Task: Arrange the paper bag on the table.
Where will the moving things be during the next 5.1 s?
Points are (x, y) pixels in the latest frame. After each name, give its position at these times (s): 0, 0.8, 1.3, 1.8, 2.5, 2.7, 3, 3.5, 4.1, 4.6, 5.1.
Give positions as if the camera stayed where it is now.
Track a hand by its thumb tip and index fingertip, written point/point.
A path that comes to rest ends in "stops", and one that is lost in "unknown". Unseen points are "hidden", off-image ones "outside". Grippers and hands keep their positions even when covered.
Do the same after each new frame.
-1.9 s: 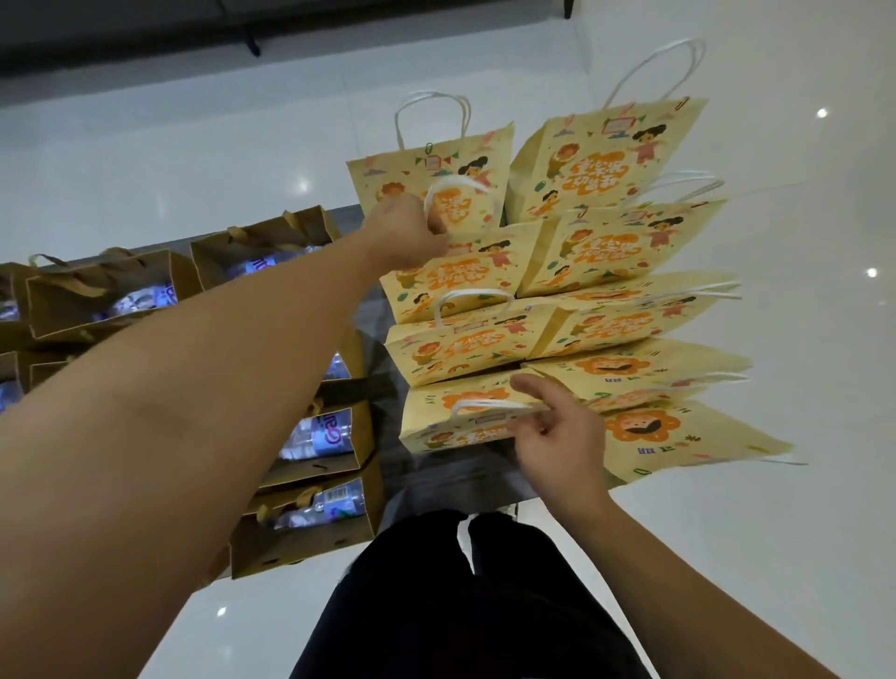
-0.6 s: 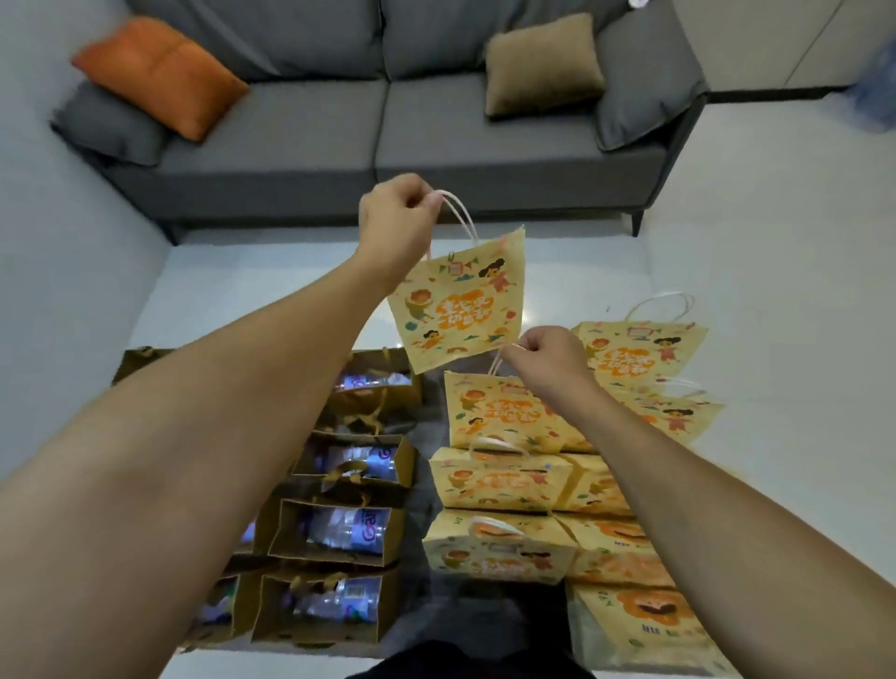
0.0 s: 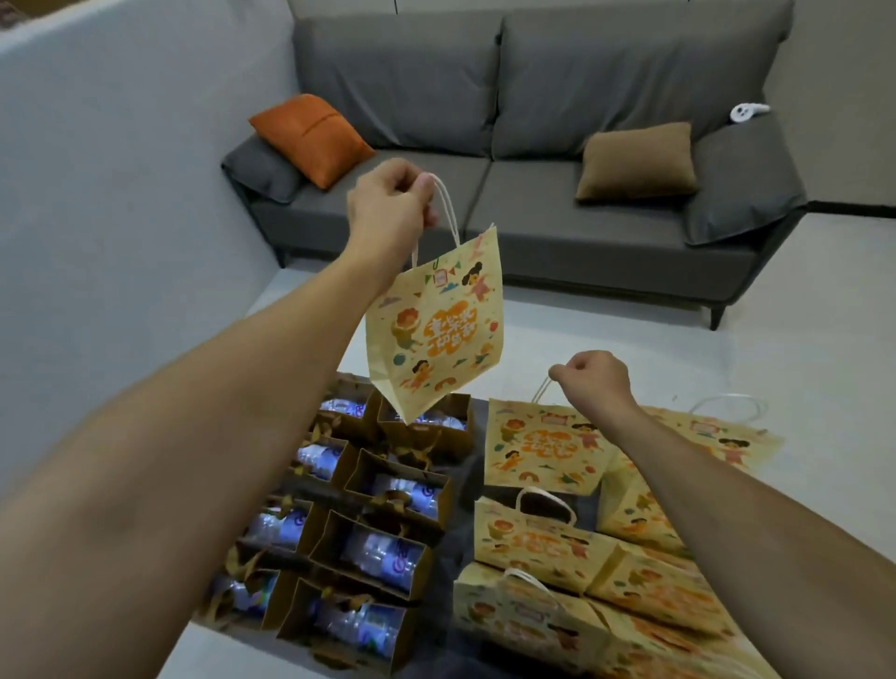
yellow cartoon paper bag: (441, 329) (399, 376) (426, 389) (414, 445) (457, 649) outside outside outside outside outside outside
yellow cartoon paper bag: (543, 447) (529, 429) (534, 439) stops
left hand: (421, 179)/(432, 194) (380, 261)/(388, 274) (407, 266)/(413, 283) (379, 275)/(377, 320) outside outside outside outside outside outside outside
right hand: (557, 369)/(568, 390) (536, 373)/(540, 378) (526, 421)/(538, 409) (477, 416)/(538, 352) outside outside outside outside outside outside outside

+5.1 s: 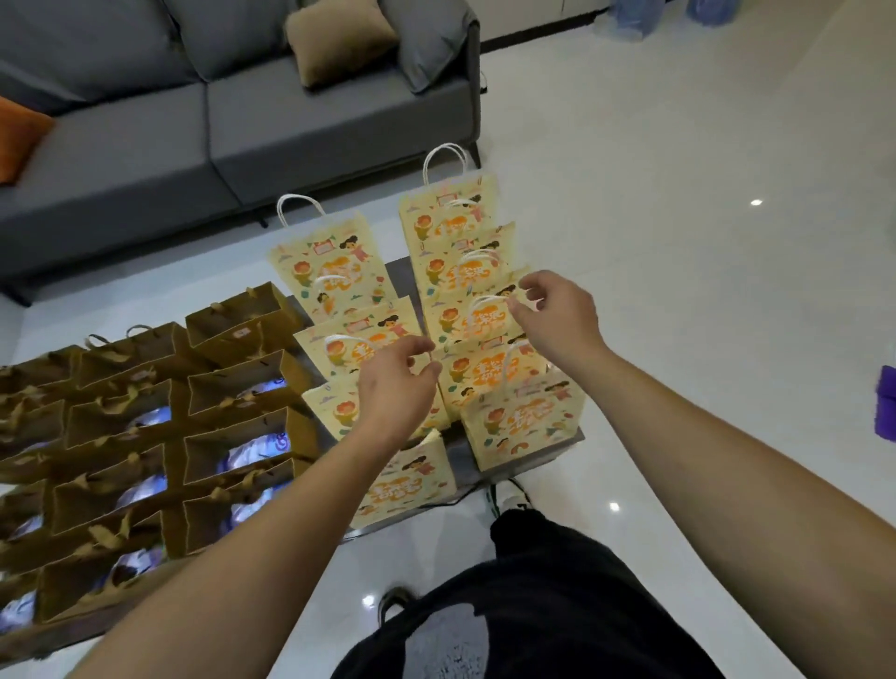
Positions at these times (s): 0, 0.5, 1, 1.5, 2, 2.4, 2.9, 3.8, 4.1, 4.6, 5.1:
yellow cartoon paper bag: (490, 368) (498, 360) (492, 267) (390, 167) (276, 164) (290, 218) (334, 287) (353, 300) stops
left hand: (434, 356)/(432, 340) (458, 319)/(440, 298) (424, 188)/(433, 194) (272, 21)/(272, 27) (169, 82)/(164, 68) (215, 167)/(216, 168) (285, 258)/(287, 258) (300, 289)/(296, 276) (316, 320)/(316, 307) (398, 289)/(402, 288) (448, 300)/(438, 273)
right hand: (512, 299)/(520, 284) (480, 281)/(505, 294) (424, 70)/(480, 83) outside outside (164, 62)/(200, 68) (266, 195)/(290, 198) (321, 238)/(339, 228) (384, 297)/(389, 288) (453, 287)/(459, 274) (479, 218)/(480, 240)

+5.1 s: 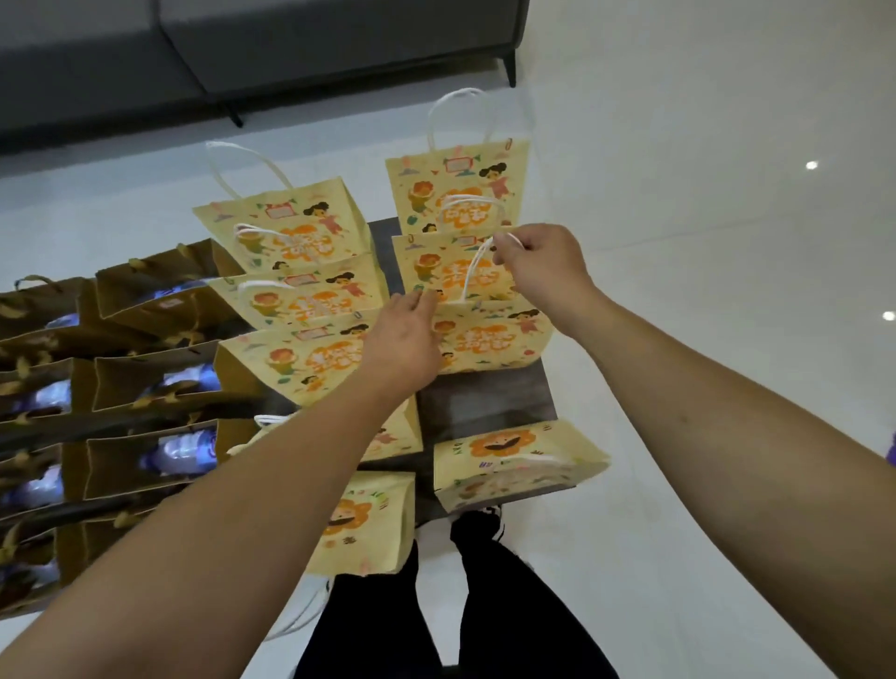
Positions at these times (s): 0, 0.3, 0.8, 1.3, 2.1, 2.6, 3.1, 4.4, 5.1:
yellow cartoon paper bag: (389, 431) (389, 431) (389, 431) (389, 431) (389, 431) (389, 431) (389, 431) (354, 439) (456, 428)
yellow cartoon paper bag: (459, 188) (459, 188) (459, 188) (459, 188) (479, 173) outside (267, 305) (526, 379) (628, 350)
left hand: (436, 330)/(427, 284) (450, 286)/(439, 326) (446, 272)/(444, 306) (451, 241)/(450, 197) (469, 223)/(466, 206) outside outside (309, 414)/(309, 418) (457, 371)/(468, 376)
right hand: (497, 229)/(492, 263) (498, 202)/(497, 253) (496, 218)/(483, 197) (508, 193)/(491, 155) (489, 49)/(490, 61) outside unknown

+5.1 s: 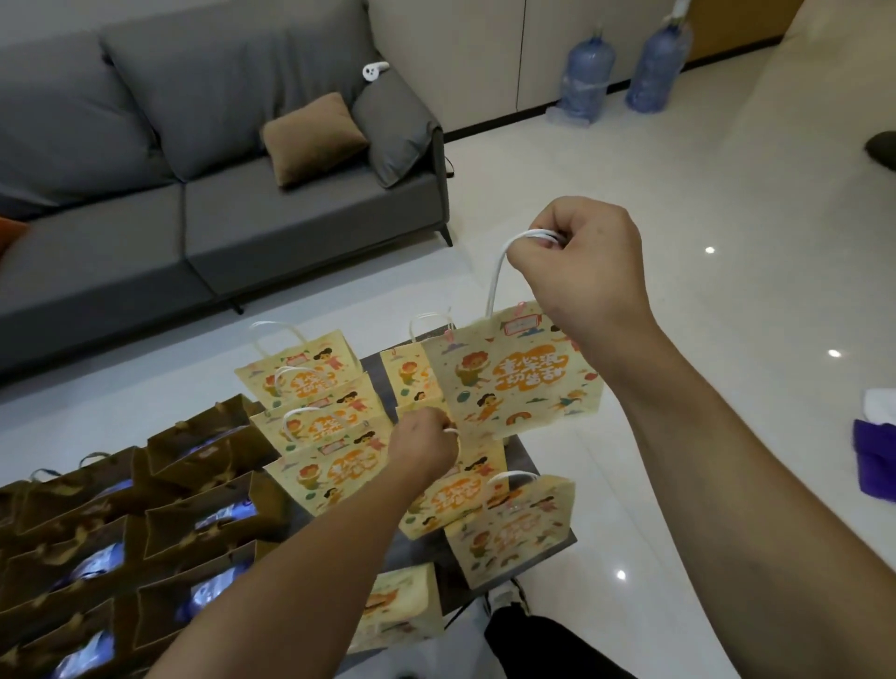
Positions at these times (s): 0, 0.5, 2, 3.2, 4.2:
yellow cartoon paper bag: (455, 490) (476, 478) stops
yellow cartoon paper bag: (518, 370) (562, 346) (277, 540) (303, 581) (328, 537)
left hand: (442, 429)/(451, 434) (507, 381)/(493, 374) (234, 525)/(225, 526) (290, 644)/(320, 597) (335, 579)/(331, 587)
right hand: (531, 248)/(531, 260) (572, 186)/(568, 200) (222, 448)/(232, 465) (281, 515)/(292, 495) (393, 562)/(410, 544)

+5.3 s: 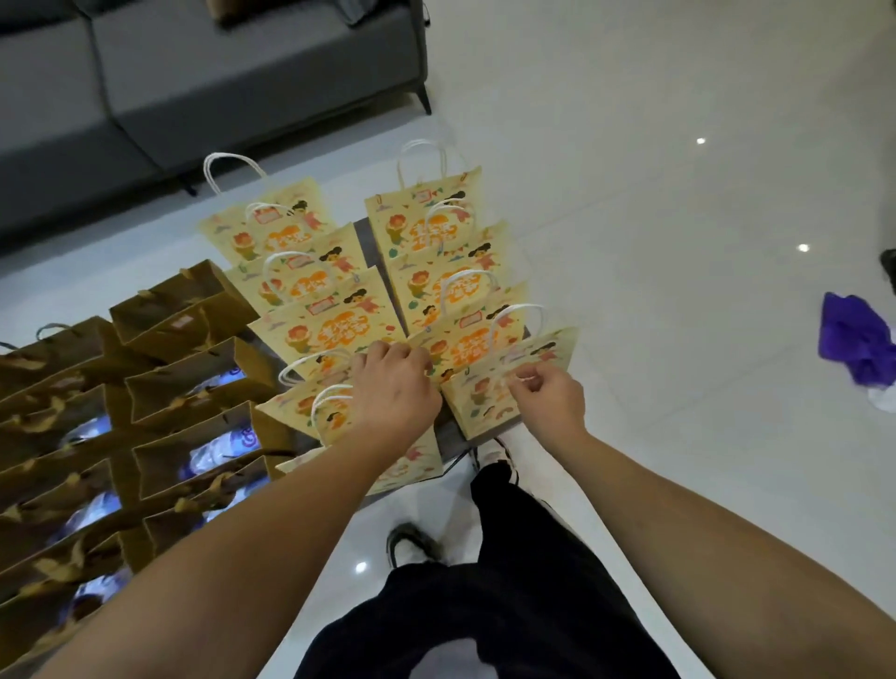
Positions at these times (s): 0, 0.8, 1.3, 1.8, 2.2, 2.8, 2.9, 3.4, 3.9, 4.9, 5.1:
yellow cartoon paper bag: (451, 280) (451, 280) (466, 265) (454, 273) stops
left hand: (417, 375)/(426, 362) (429, 297)/(433, 288) (422, 267)/(432, 276) (435, 276)/(443, 268) (443, 327)/(444, 308) (464, 347)/(460, 358) (462, 344)/(460, 355) (438, 313)/(441, 319) (385, 332)/(389, 331) (427, 301)/(435, 306) (418, 299)/(433, 295)
right hand: (513, 378)/(517, 376) (545, 266)/(542, 260) (511, 223)/(506, 222) (569, 308)/(547, 298) (533, 348)/(524, 352) (519, 323)/(522, 328) (518, 323)/(524, 329) (475, 307)/(478, 298) (484, 343)/(463, 328) (476, 264)/(485, 278) (495, 222)/(498, 222)

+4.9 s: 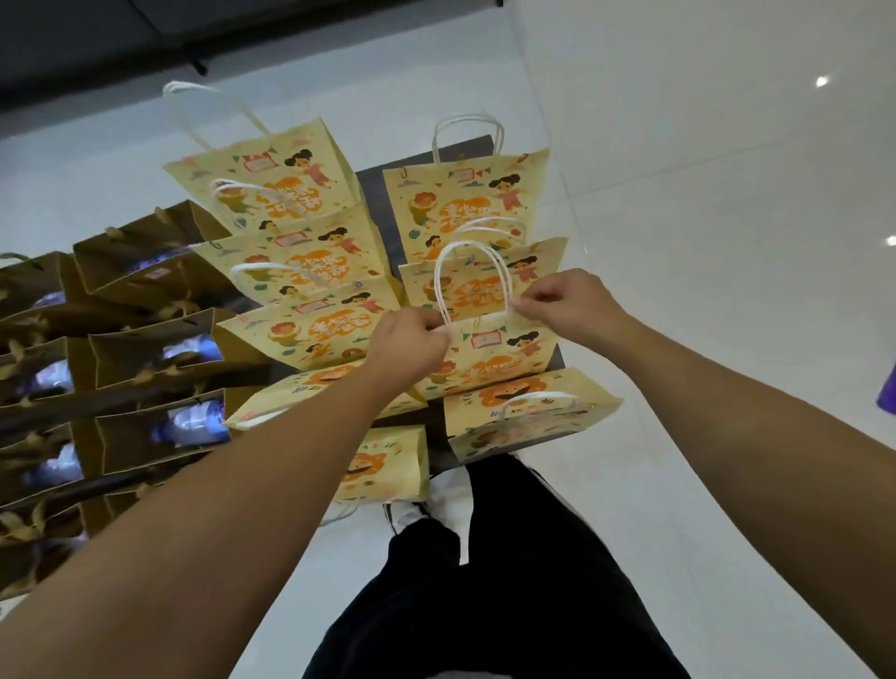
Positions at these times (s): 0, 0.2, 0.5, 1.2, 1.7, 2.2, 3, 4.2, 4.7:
yellow cartoon paper bag: (297, 259) (297, 259) (297, 259) (297, 259) (297, 259) (297, 259) (297, 249) (255, 256) (255, 256)
yellow cartoon paper bag: (483, 280) (483, 280) (472, 280) (469, 283) (442, 286) stops
left hand: (440, 328)/(450, 334) (428, 330)/(450, 327) (439, 334)/(465, 331) (442, 337)/(462, 339) (413, 317)/(435, 305) (190, 250)/(199, 248) (241, 215)/(242, 223) (252, 306)/(260, 299) (251, 304)/(241, 299)
right hand: (512, 295)/(520, 311) (550, 244)/(554, 242) (515, 227)/(518, 242) (514, 235)/(517, 248) (499, 222)/(485, 209) (312, 209)/(321, 185) (306, 207)/(322, 205) (329, 286)/(336, 282) (293, 259)/(309, 278)

